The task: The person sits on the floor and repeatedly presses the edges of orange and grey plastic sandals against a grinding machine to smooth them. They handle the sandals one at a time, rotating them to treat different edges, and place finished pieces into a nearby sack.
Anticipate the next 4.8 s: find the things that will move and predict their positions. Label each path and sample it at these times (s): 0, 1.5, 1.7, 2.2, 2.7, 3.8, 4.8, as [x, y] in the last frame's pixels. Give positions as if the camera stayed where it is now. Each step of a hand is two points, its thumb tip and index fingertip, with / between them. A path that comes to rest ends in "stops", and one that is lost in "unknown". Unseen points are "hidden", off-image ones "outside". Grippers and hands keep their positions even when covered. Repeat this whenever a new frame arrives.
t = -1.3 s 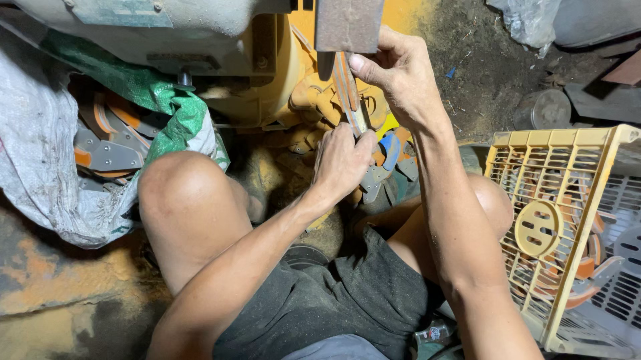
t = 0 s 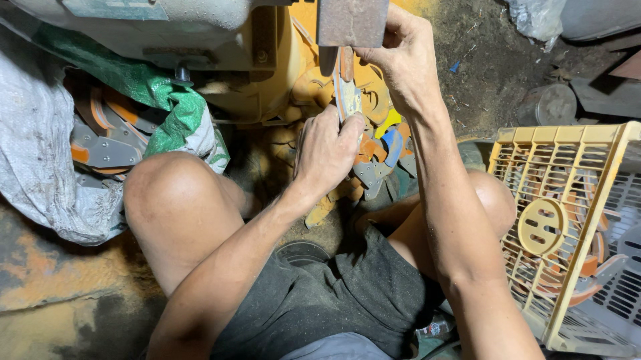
curved orange and grey piece: [347, 75] [375, 87] [376, 67] [357, 45] [361, 42] [353, 49] [349, 60]
left hand: [355, 117]/[350, 128] [370, 138]/[363, 113] [364, 104]/[369, 96] [353, 64]/[360, 69] [351, 55]/[362, 62] [349, 60]/[363, 65] [359, 75]/[377, 78]
right hand: [352, 48]/[353, 27] [393, 71]/[384, 76] [401, 45]/[388, 50] [390, 22]/[372, 29] [388, 15]/[370, 27] [364, 18]/[366, 19] [350, 39]/[344, 16]

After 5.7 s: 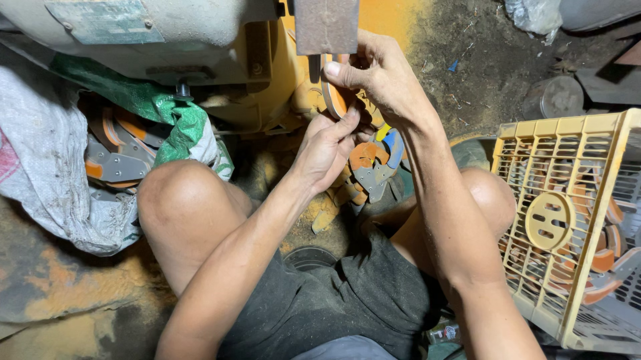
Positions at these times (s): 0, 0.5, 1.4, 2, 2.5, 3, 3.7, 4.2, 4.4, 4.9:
curved orange and grey piece: [335, 88] [361, 69] [344, 80] [331, 72] [329, 76] [326, 79] [323, 85] [321, 93] [322, 97] [341, 98]
left hand: [353, 109]/[368, 105] [376, 118]/[367, 112] [325, 110]/[311, 127] [321, 99]/[313, 117] [321, 100]/[310, 117] [317, 106]/[309, 120] [309, 114]/[300, 122] [304, 120]/[296, 127] [305, 126]/[293, 140] [310, 119]/[305, 113]
right hand: [326, 70]/[326, 55] [367, 28]/[357, 69] [349, 90]/[359, 46] [339, 69]/[356, 26] [335, 70]/[351, 34] [331, 78]/[345, 40] [326, 88]/[334, 53] [323, 95]/[333, 72] [323, 102]/[332, 81] [349, 93]/[354, 64]

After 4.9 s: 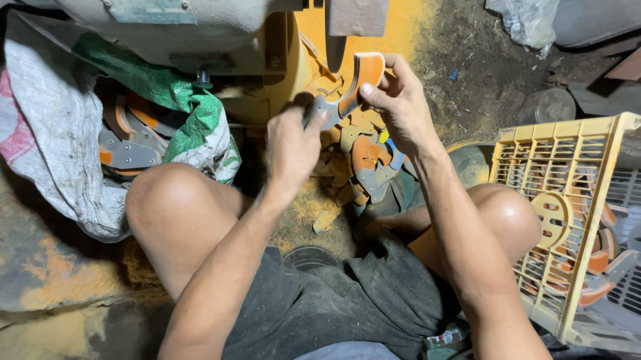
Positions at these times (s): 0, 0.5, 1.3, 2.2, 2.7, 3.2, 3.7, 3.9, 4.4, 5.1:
curved orange and grey piece: [353, 92] [350, 78] [345, 84] [345, 87] [342, 96] [349, 105] [132, 88] [135, 103] [141, 133] [141, 133]
left hand: [321, 111]/[316, 106] [327, 91]/[325, 87] [314, 101]/[316, 94] [310, 92]/[308, 103] [306, 99]/[307, 102] [309, 107]/[304, 91] [63, 100]/[40, 87] [105, 121]/[71, 122] [234, 119]/[216, 108] [328, 162]/[335, 132]
right hand: [362, 87]/[367, 60] [365, 70]/[371, 13] [350, 76]/[361, 18] [345, 92]/[367, 51] [340, 105]/[364, 62] [352, 111]/[365, 82] [320, 163]/[324, 150] [327, 156]/[337, 148] [329, 182]/[325, 164] [373, 120]/[353, 121]

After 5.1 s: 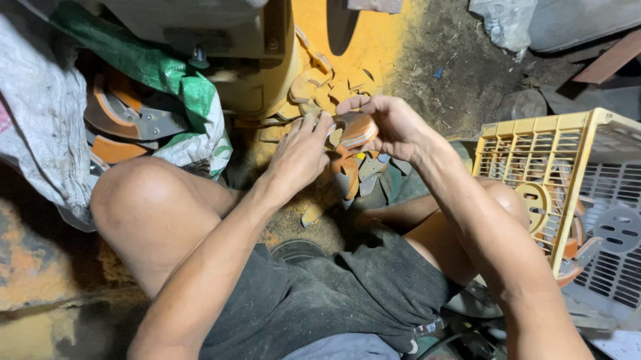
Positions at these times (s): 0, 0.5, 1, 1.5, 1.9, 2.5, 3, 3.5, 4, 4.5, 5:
dusty curved orange and grey piece: [356, 132] [371, 93] [377, 71] [385, 71] [379, 76] [379, 65] [362, 71] [363, 71] [365, 74] stops
left hand: [321, 152]/[328, 122] [374, 124]/[364, 127] [390, 103]/[399, 106] [395, 92]/[400, 98] [392, 106]/[398, 111] [361, 129]/[352, 97] [377, 120]/[370, 103] [385, 138]/[383, 131] [387, 139]/[385, 136] [390, 123]/[383, 136] [389, 120]/[383, 140]
right hand: [365, 112]/[344, 112] [380, 74]/[369, 72] [371, 35]/[363, 38] [371, 28]/[364, 27] [366, 38]/[361, 49] [392, 48]/[394, 46] [370, 59]/[362, 34] [376, 57]/[361, 35] [372, 54]/[362, 26] [371, 53]/[359, 24] [367, 52]/[362, 32]

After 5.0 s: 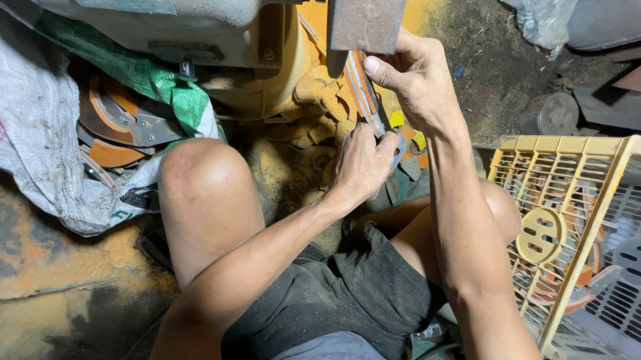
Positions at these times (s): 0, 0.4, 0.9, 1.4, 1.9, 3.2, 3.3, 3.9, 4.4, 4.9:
dusty curved orange and grey piece: [364, 92] [362, 94] [357, 92] [355, 86] [353, 80] [385, 86] [387, 80] [363, 51] [367, 50] [374, 48]
left hand: [391, 137]/[385, 156] [383, 137]/[374, 154] [376, 132]/[369, 141] [368, 126]/[364, 129] [364, 116]/[362, 125] [332, 131]/[323, 104] [362, 141]/[356, 107] [357, 71]/[364, 78] [358, 66]/[362, 71] [359, 63]/[373, 63]
right hand: [363, 70]/[360, 46] [363, 68]/[360, 39] [360, 66]/[361, 38] [361, 60]/[362, 33] [360, 51]/[367, 27] [379, 116]/[375, 109] [386, 92]/[382, 88] [398, 30]/[382, 37] [394, 29]/[378, 38] [391, 16]/[393, 44]

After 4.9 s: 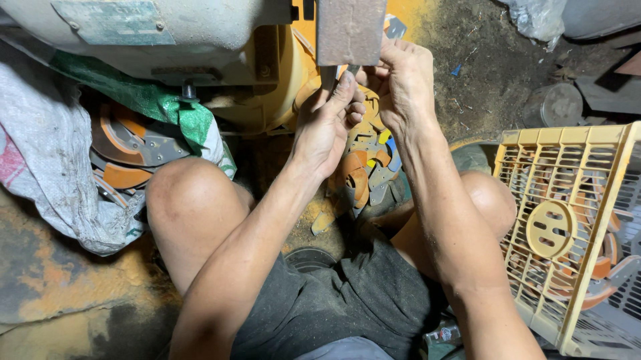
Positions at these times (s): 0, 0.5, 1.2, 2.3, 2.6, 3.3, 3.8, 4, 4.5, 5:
dusty curved orange and grey piece: [361, 62] [358, 61] [346, 72] [346, 89] [347, 88] [388, 74] [354, 110] [344, 93] [336, 75] [335, 75]
left hand: [347, 78]/[362, 76] [344, 78]/[355, 80] [350, 84]/[364, 88] [364, 110]/[375, 115] [364, 105]/[377, 113] [356, 133]/[339, 116] [332, 135]/[324, 124] [329, 117]/[314, 127] [326, 101]/[316, 101] [327, 100]/[320, 106]
right hand: [376, 30]/[379, 56] [365, 38]/[376, 53] [349, 42]/[344, 30] [340, 71]/[333, 52] [342, 69]/[336, 49] [405, 52]/[379, 63] [413, 55]/[368, 86] [351, 102]/[364, 55] [341, 79]/[367, 31] [342, 76]/[362, 38]

